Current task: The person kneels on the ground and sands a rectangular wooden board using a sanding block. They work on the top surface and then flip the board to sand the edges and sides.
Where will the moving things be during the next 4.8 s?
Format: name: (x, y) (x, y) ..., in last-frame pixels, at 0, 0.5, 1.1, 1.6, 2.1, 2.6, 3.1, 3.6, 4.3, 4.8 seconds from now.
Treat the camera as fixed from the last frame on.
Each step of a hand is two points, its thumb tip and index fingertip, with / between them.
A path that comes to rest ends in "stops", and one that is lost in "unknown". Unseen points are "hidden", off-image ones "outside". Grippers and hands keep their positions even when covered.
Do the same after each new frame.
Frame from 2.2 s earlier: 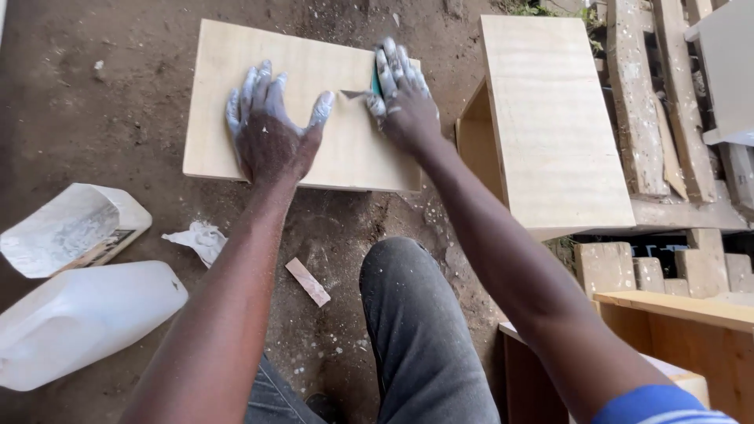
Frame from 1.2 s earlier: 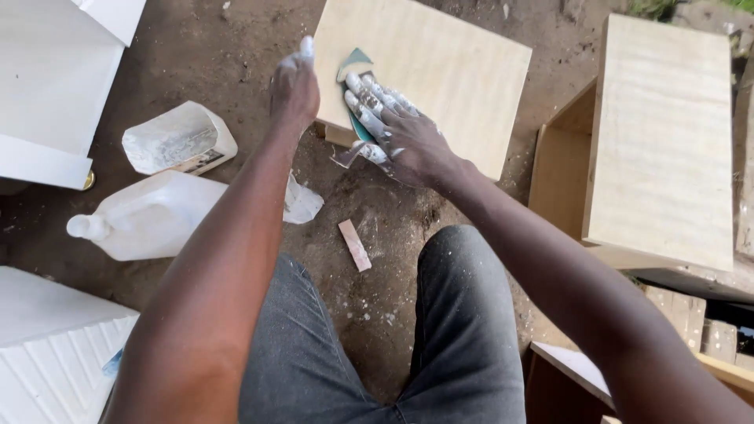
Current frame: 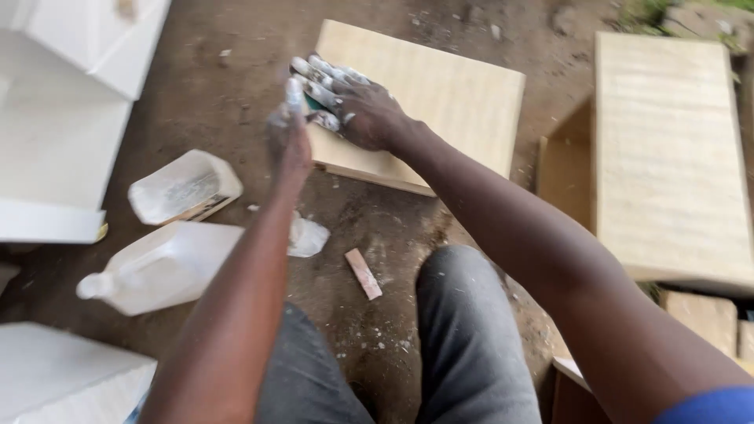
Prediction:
light plywood drawer: (412, 112) (393, 80) (403, 101) (414, 100) (420, 98) (424, 95) (412, 93) (409, 104) (348, 107) (347, 94)
dark sandpaper with green backing: (313, 104) (523, 143) hidden hidden hidden hidden (496, 21) (358, 71) (330, 101) (316, 116)
left hand: (298, 97)/(304, 117) (275, 78)/(276, 65) (301, 88)/(260, 96) (309, 84)/(284, 109) (316, 88)/(283, 114) (320, 87)/(293, 117) (327, 85)/(302, 95) (279, 51)/(294, 71) (269, 136)/(245, 146) (307, 143)/(319, 134)
right hand: (343, 111)/(344, 113) (554, 137)/(543, 123) (453, 178)/(446, 168) (459, 172)/(455, 163) (457, 186)/(450, 175) (488, 157)/(475, 145) (536, 11)/(512, 14) (381, 36)/(379, 31) (337, 55)/(338, 38) (323, 62)/(332, 44)

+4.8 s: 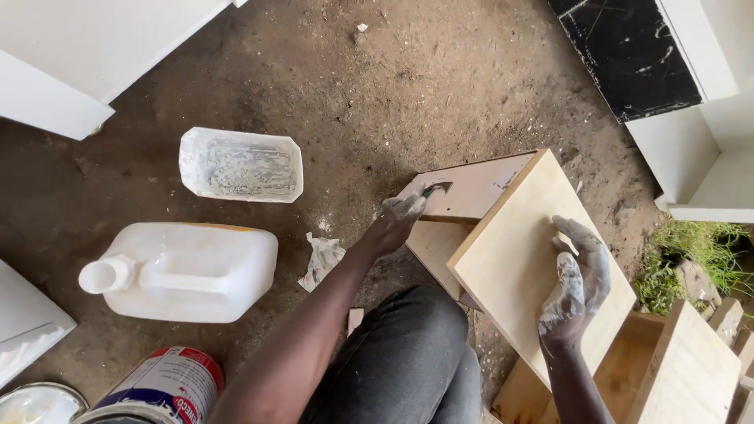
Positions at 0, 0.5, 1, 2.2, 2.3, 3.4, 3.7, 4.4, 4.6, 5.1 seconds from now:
dark sandpaper with green backing: (434, 190) (466, 172) (433, 190) (456, 176) (439, 176) (488, 176) (511, 174) (394, 234) (386, 200) (432, 262)
left hand: (410, 211)/(419, 201) (440, 186)/(445, 180) (426, 201)/(433, 191) (438, 173)/(445, 166) (432, 178)/(442, 172) (467, 183)/(475, 178) (476, 183)/(483, 171) (403, 228)/(408, 229) (406, 209)/(409, 196) (445, 201)/(450, 187)
right hand: (564, 255)/(564, 221) (574, 269)/(559, 222) (571, 273)/(555, 231) (572, 260)/(563, 212) (573, 255)/(568, 214) (572, 247)/(552, 204) (573, 240)/(560, 197) (573, 252)/(550, 206) (574, 245)/(552, 204) (579, 251)/(561, 213)

